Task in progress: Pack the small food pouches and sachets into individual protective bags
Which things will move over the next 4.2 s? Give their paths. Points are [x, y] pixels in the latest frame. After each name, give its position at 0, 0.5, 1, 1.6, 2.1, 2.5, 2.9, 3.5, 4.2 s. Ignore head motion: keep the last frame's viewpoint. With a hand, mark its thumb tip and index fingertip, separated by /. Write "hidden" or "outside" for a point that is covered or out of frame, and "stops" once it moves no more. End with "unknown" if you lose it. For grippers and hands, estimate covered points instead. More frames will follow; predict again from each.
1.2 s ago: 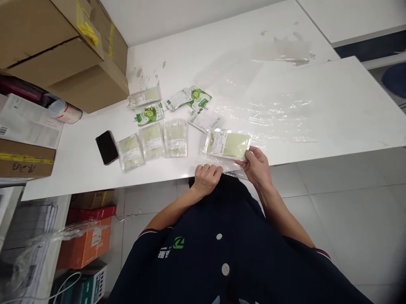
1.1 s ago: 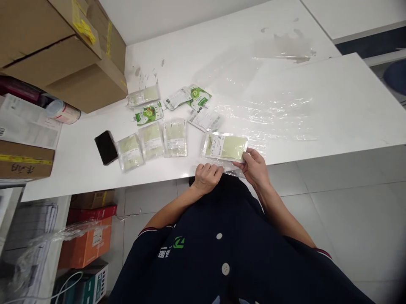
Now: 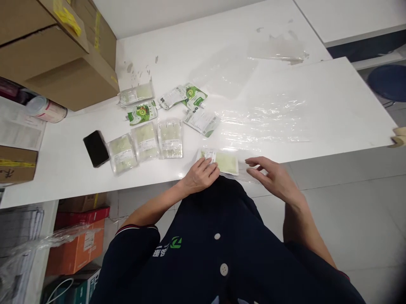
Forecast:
pale green sachet with silver back: [219, 162] [218, 146] [218, 146] [215, 146] [217, 145] [217, 145] [214, 166] [209, 145] [218, 152]
clear plastic bag: [228, 148] [224, 139] [225, 137] [218, 141] [219, 139] [222, 139] [220, 152] [211, 144] [220, 145]
left hand: [215, 171]/[219, 172] [218, 130]/[216, 134] [219, 132]/[218, 134] [196, 150]/[198, 140] [197, 157]/[205, 147] [203, 156]/[207, 154] [207, 177]/[208, 168] [203, 147]/[195, 140] [210, 156]/[204, 157]
right hand: [249, 169]/[245, 162] [256, 156]/[262, 140] [232, 156]/[221, 148] [224, 161]/[220, 150] [221, 161]/[221, 147] [221, 161]/[221, 144] [239, 167]/[223, 163] [221, 142]/[217, 131] [227, 152]/[227, 145]

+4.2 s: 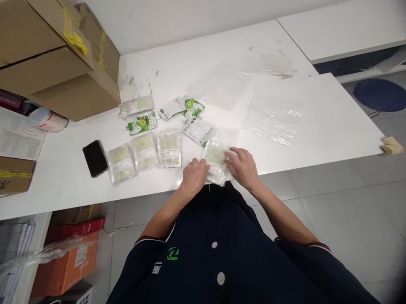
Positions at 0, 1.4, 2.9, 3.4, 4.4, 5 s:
pale green sachet with silver back: [216, 160] [214, 168] [193, 156] [189, 148] hidden [192, 146]
clear plastic bag: [218, 155] [216, 159] [193, 156] [189, 148] hidden [192, 146]
green and white spout pouch: [197, 131] [197, 131] [196, 129] [228, 139] [282, 183] [261, 162]
clear plastic bag: [274, 119] [274, 119] [274, 119] [274, 119] [380, 58] [250, 136]
left hand: [208, 165]/[202, 166] [206, 149]/[210, 144] [205, 168]/[202, 155] [204, 156]/[200, 145] [289, 39]/[285, 43] [220, 166]/[224, 168]
right hand: [225, 162]/[224, 154] [224, 153]/[222, 139] [201, 134]/[209, 125] [234, 136]/[233, 135] [288, 186]/[279, 177] [271, 160]/[266, 153]

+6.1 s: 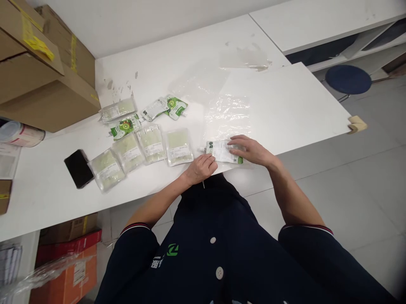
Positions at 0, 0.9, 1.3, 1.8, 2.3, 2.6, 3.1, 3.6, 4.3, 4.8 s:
green and white spout pouch: [225, 152] [229, 130] [232, 133] [237, 135] [227, 165] [224, 144] [227, 139] [229, 156] [226, 150] [220, 153]
clear plastic bag: [227, 127] [234, 121] [240, 124] [241, 124] [226, 151] [226, 142] [229, 138] [229, 156] [227, 149] [220, 153]
left hand: [212, 162]/[212, 167] [212, 115]/[209, 117] [215, 129]/[224, 120] [218, 137]/[231, 128] [210, 172]/[220, 161] [210, 145]/[207, 140] [212, 132]/[212, 126] [228, 140]/[215, 141] [220, 133]/[221, 124] [216, 136]/[215, 124]
right hand: [231, 150]/[227, 145] [243, 126]/[245, 131] [247, 129]/[252, 121] [249, 131]/[263, 115] [241, 165]/[232, 158] [244, 144]/[242, 149] [244, 141]/[251, 131] [235, 135]/[229, 134] [235, 131]/[231, 126] [224, 140]/[220, 134]

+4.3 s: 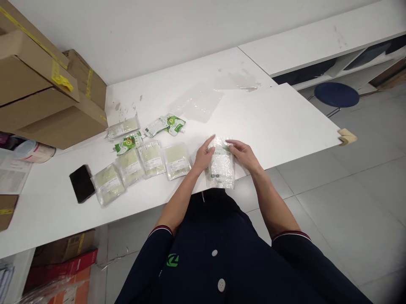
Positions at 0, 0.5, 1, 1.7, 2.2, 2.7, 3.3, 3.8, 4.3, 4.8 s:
green and white spout pouch: [221, 164] [216, 167] [214, 167] [205, 151] [188, 137] [147, 126] [151, 126] stops
clear plastic bag: [221, 164] [216, 167] [214, 167] [206, 152] [188, 138] [147, 126] [151, 126] stops
green and white spout pouch: [156, 127] [156, 127] [156, 127] [156, 127] [149, 117] [121, 137] [157, 137] [176, 142] [168, 153] [157, 155]
clear plastic bag: [198, 102] [198, 102] [198, 102] [198, 102] [198, 102] [198, 102] [197, 105] [199, 105] [254, 76] [206, 124]
left hand: [215, 148]/[216, 140] [211, 151]/[210, 140] [207, 155]/[204, 157] [176, 136]/[175, 131] [147, 125]/[149, 126] [117, 141]/[119, 141] [152, 142]/[154, 142] [170, 148]/[172, 147] [162, 159]/[163, 155] [150, 161]/[152, 156]
right hand: [228, 147]/[225, 141] [218, 155]/[215, 149] [212, 153]/[213, 151] [201, 141]/[202, 141] [182, 128]/[185, 129] [139, 119]/[142, 116] [206, 114]/[205, 117] [196, 120]/[200, 113] [283, 38]/[263, 45] [215, 152]/[210, 153]

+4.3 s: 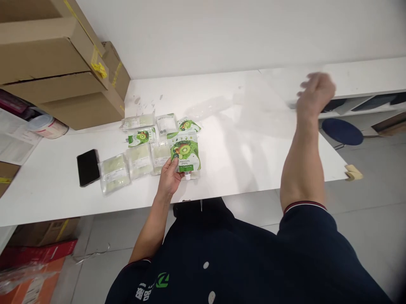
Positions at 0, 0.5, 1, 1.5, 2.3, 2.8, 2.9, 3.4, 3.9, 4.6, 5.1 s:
green and white spout pouch: [185, 153] [175, 152] [227, 166] [239, 162] [230, 169] [231, 153] [230, 153] [230, 151] [230, 157] [230, 147] [234, 154]
clear plastic bag: [279, 97] [225, 132] [246, 152] [240, 153] [235, 156] [232, 146] [232, 146] [233, 144] [231, 151] [228, 147] [235, 153]
left hand: [178, 157]/[178, 153] [168, 157]/[168, 152] [220, 163]/[221, 162] [201, 172]/[205, 164] [218, 173]/[218, 175] [219, 138]/[217, 142] [218, 140]/[217, 142] [220, 144]/[221, 146] [218, 162]/[214, 161] [213, 139]/[208, 138] [218, 155]/[215, 153]
right hand: [317, 70]/[295, 71] [229, 161]/[223, 161] [253, 165]/[246, 155] [245, 157]/[242, 157] [242, 194]/[233, 173] [241, 145]/[241, 150] [238, 147]/[238, 147] [243, 160]/[234, 152] [247, 158]/[241, 157] [251, 143]/[247, 144] [250, 138]/[255, 135]

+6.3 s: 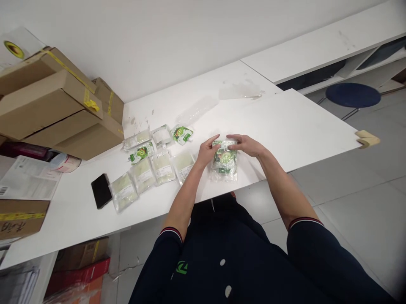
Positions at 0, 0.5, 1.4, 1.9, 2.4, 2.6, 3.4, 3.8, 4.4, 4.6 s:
green and white spout pouch: [224, 159] [215, 154] [193, 134] [186, 136] stops
clear plastic bag: [224, 159] [215, 154] [193, 136] [186, 136] stops
green and white spout pouch: [182, 134] [182, 134] [168, 134] [210, 143] [216, 145] [214, 145] [196, 139] [176, 139] [225, 167] [227, 167]
clear plastic bag: [240, 90] [240, 90] [240, 90] [236, 92] [231, 100] [228, 114] [266, 61] [225, 103] [224, 151] [225, 150]
left hand: [221, 145]/[219, 135] [211, 142]/[206, 144] [166, 138]/[154, 128] [201, 150]/[204, 143] [204, 152]/[207, 144] [204, 152]/[207, 144] [191, 147]/[193, 136] [166, 151]/[166, 140] [211, 161]/[217, 156] [213, 165]/[218, 159]
right hand: [227, 147]/[224, 140] [218, 146]/[218, 141] [196, 131]/[201, 129] [239, 105]/[240, 102] [239, 106]/[239, 101] [237, 117]/[239, 115] [278, 58]/[274, 60] [228, 135]/[222, 135] [243, 176]/[243, 179] [242, 174]/[237, 167]

